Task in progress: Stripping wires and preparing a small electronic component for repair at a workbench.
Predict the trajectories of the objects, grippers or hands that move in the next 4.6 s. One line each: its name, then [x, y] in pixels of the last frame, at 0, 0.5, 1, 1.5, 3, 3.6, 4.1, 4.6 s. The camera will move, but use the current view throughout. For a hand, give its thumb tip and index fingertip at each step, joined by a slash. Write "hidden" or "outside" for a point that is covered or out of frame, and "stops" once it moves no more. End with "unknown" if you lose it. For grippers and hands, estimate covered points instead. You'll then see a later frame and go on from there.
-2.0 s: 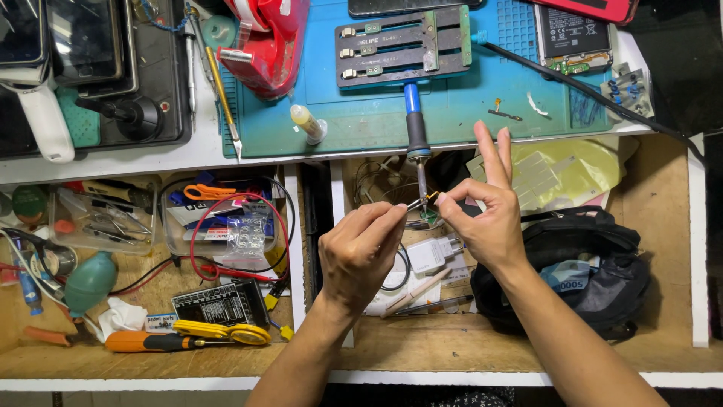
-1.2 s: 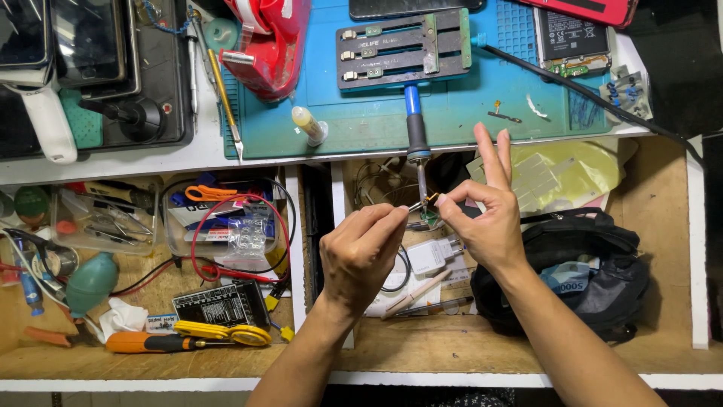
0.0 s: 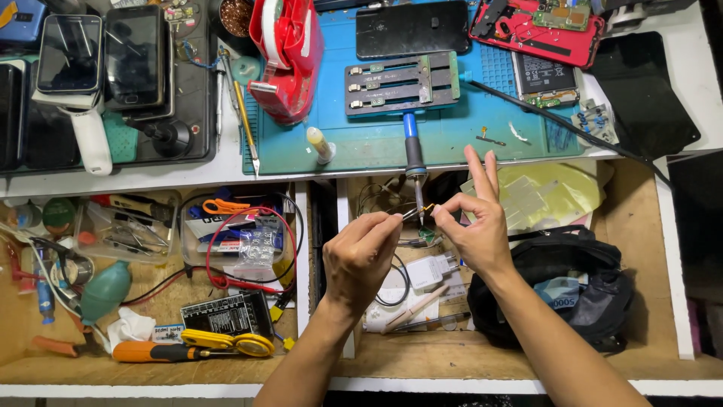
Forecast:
curved metal tweezers: [402, 218] [400, 218] [384, 214] [384, 214] [363, 210] [360, 213] [381, 224] [368, 215]
small orange and black flex cable: [428, 208] [428, 207] [436, 197] [442, 195] [446, 193] [450, 194] [449, 193] [463, 191]
left hand: [397, 221]/[402, 223] [398, 220]/[401, 221] [384, 215]/[387, 211] [381, 214]/[384, 212] [373, 209]/[372, 196] [373, 211]/[366, 200] [385, 226]/[386, 225] [367, 217]/[366, 217]
right hand: [436, 211]/[433, 211] [435, 212]/[434, 210] [443, 198]/[437, 196] [453, 197]/[448, 203] [455, 196]/[454, 203] [460, 198]/[457, 202] [458, 196]/[456, 200] [475, 188]/[471, 199]

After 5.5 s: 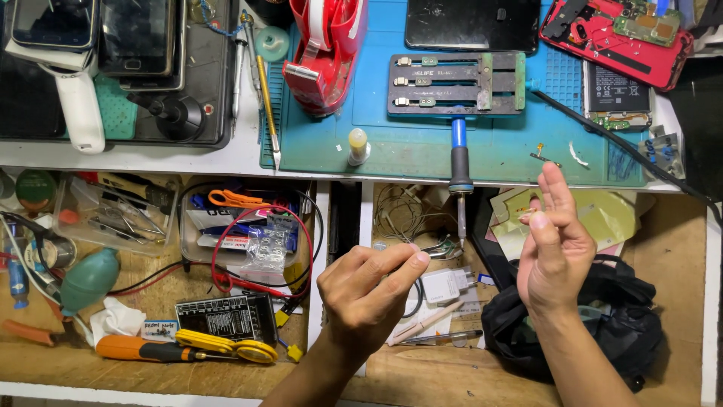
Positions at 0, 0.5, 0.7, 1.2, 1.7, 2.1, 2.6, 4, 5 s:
curved metal tweezers: [427, 253] [424, 252] [424, 251] [410, 233] [415, 231] [429, 245] [430, 261] [429, 263] [468, 297]
small orange and black flex cable: [525, 211] [526, 210] [526, 210] [528, 211] [528, 207] [539, 184] [541, 180] [542, 173] [542, 173]
left hand: [412, 259]/[424, 259] [414, 252]/[419, 255] [415, 254]/[418, 252] [406, 242]/[406, 235] [411, 237]/[417, 234] [423, 251]/[431, 251] [419, 264]/[428, 266] [424, 265]/[431, 268] [466, 316]/[418, 308]
right hand: [535, 217]/[528, 226] [535, 216]/[528, 228] [536, 216]/[529, 228] [537, 216]/[530, 227] [534, 212]/[529, 220] [544, 190]/[538, 194] [549, 187]/[538, 191] [590, 199]/[539, 226] [465, 279]/[446, 282]

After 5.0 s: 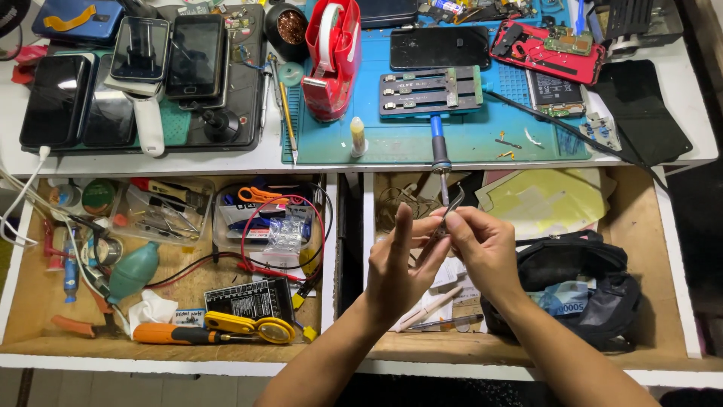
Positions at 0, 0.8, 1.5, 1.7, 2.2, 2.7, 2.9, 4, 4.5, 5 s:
curved metal tweezers: [445, 217] [480, 217] [493, 200] [499, 191] [506, 172] [506, 173] [505, 172] hidden hidden [482, 189]
white handheld magnifying glass: [147, 113] [147, 113] [147, 113] [147, 113] [144, 98] [122, 115] [103, 119] [447, 206] [443, 210] [442, 213]
left hand: [447, 236]/[403, 199] [313, 220]/[241, 208] [52, 291]/[44, 256] [36, 247]/outside [164, 122]/[125, 91] [130, 124]/[112, 111] [104, 129]/[88, 111] [457, 221]/[443, 194] [445, 213]/[435, 191] [447, 220]/[428, 196]
right hand: [445, 211]/[431, 219] [480, 195]/[465, 209] [497, 184]/[476, 197] [506, 173]/[482, 187] [502, 182]/[490, 177] [504, 181]/[491, 175] [504, 180]/[490, 176] [490, 190]/[480, 184] [482, 197]/[474, 192] [484, 202]/[480, 190]

